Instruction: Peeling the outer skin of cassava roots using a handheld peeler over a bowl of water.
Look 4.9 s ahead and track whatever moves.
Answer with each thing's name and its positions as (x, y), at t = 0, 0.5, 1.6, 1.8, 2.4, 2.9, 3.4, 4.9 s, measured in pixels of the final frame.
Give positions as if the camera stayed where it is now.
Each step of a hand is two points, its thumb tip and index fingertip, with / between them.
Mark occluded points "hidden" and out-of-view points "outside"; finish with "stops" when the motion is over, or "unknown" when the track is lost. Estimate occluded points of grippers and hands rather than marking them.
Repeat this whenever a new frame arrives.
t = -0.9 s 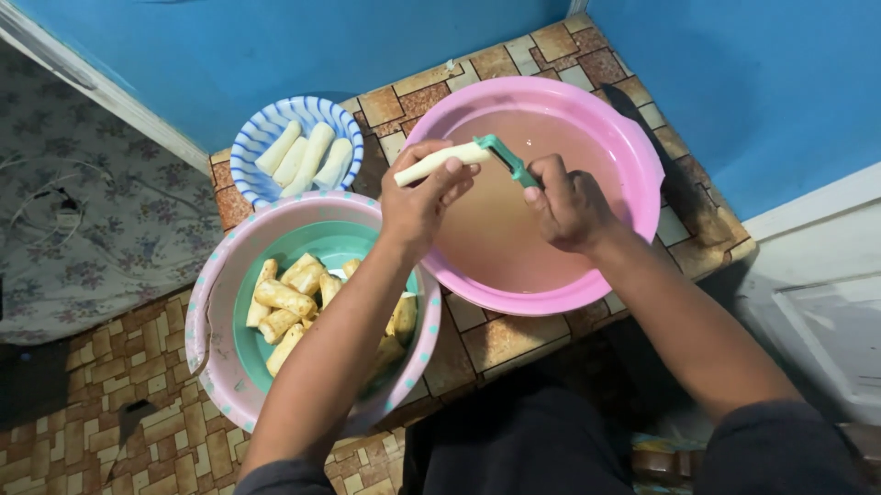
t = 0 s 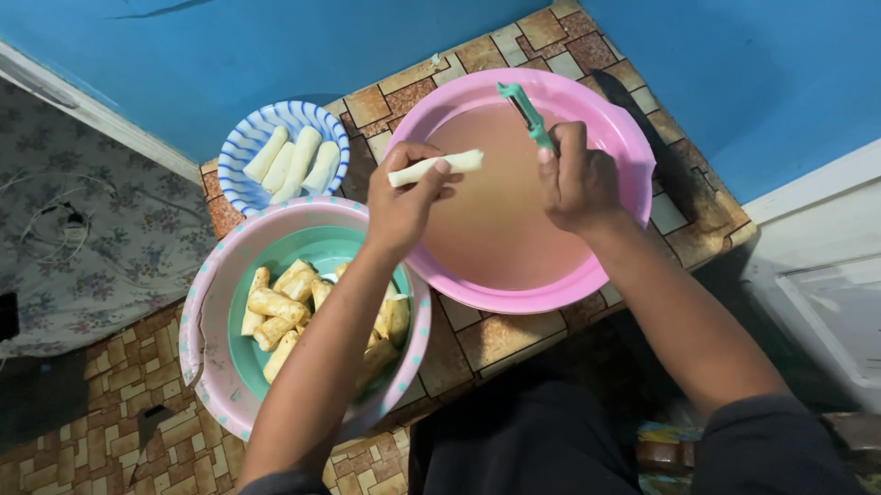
peeled white cassava piece: (435, 168) (480, 183) (492, 185) (497, 197) (503, 198) (494, 187) (495, 195) (486, 195)
teal handheld peeler: (531, 117) (524, 131) (503, 159) (501, 168) (506, 163) (510, 154) (497, 178) (630, 93)
left hand: (443, 164)/(438, 155) (460, 211)/(468, 189) (462, 185)/(464, 179) (473, 193)/(480, 186) (489, 194)/(489, 180) (468, 201)/(471, 179) (491, 202)/(483, 194) (447, 211)/(462, 189)
right hand: (545, 150)/(551, 143) (541, 155)/(557, 147) (527, 188)/(528, 181) (520, 196)/(519, 193) (520, 197)/(521, 188) (517, 188)/(531, 180) (511, 196)/(518, 187) (635, 118)/(641, 125)

